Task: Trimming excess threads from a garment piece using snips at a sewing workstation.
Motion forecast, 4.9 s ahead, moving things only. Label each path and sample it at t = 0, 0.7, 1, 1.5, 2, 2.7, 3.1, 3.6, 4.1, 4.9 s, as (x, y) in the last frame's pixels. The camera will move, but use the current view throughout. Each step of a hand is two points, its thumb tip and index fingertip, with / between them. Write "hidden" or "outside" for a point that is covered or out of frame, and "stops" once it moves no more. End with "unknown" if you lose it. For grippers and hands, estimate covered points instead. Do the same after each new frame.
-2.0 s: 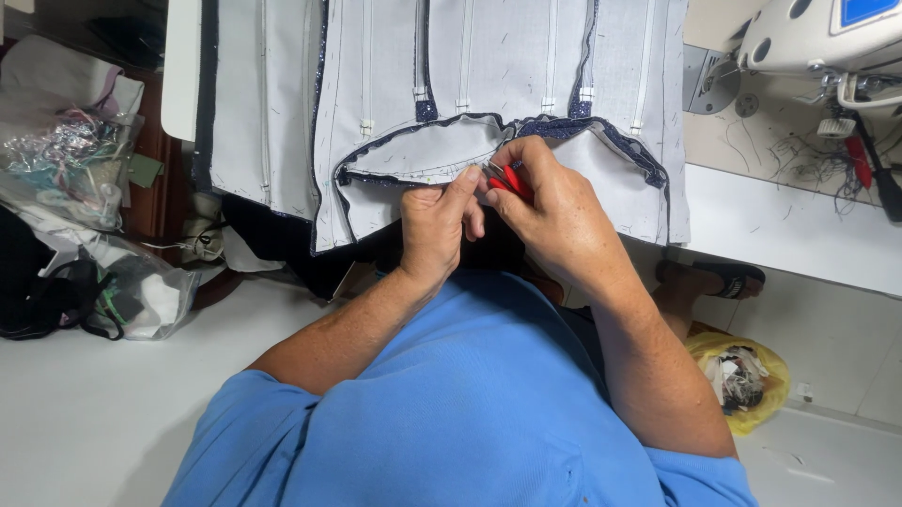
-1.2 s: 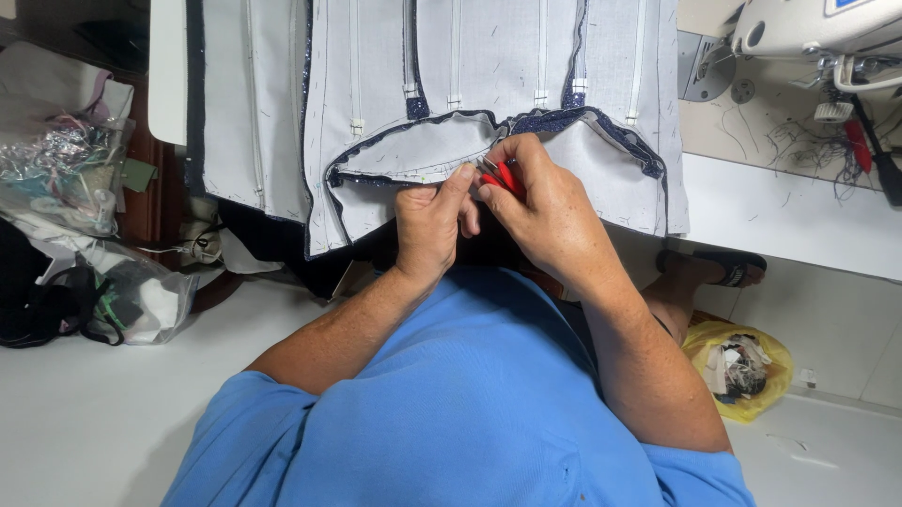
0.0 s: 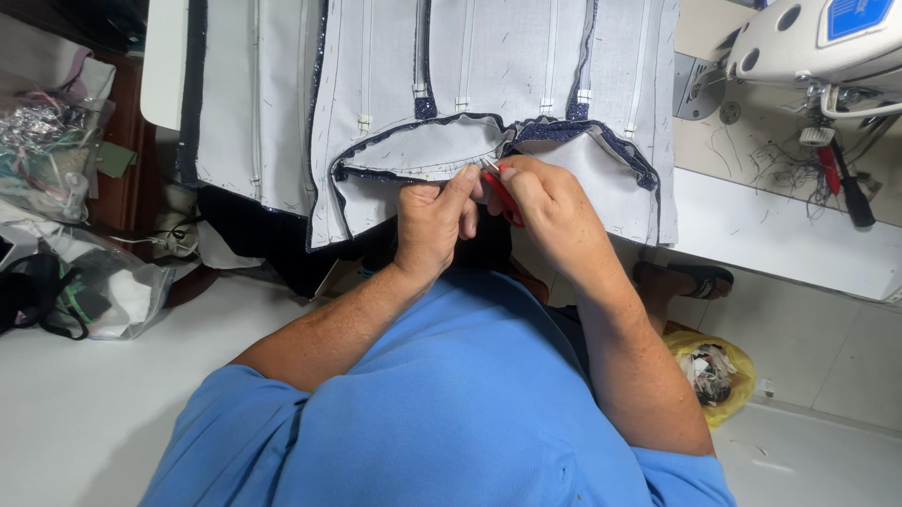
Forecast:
red-handled thread snips: (500, 189) (499, 184) (517, 170) (500, 166) (689, 167) (498, 179) stops
right hand: (504, 169)/(483, 189) (501, 173)/(491, 192) (504, 177)/(508, 160) (496, 158)/(494, 157) (667, 148)/(650, 154) (476, 192)/(495, 176) (482, 187)/(496, 171) stops

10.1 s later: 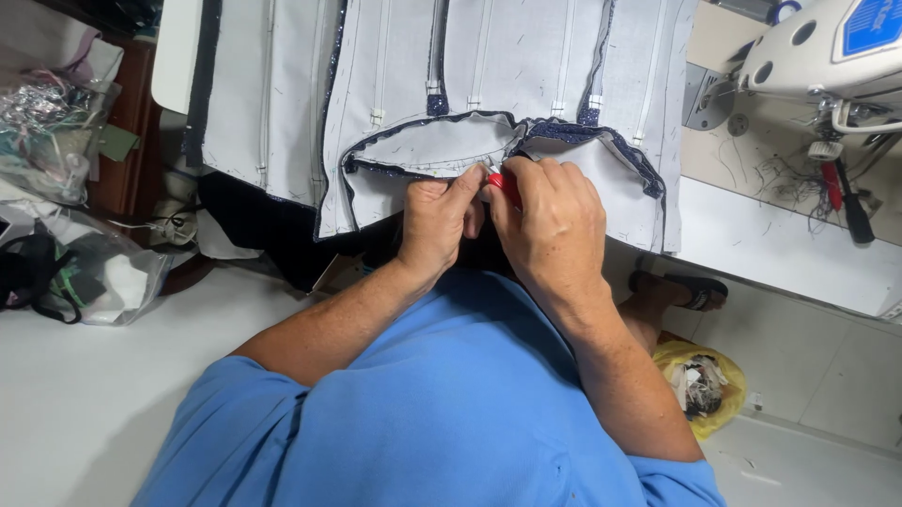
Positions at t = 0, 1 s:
left hand: (479, 168)/(486, 184) (479, 169)/(473, 197)

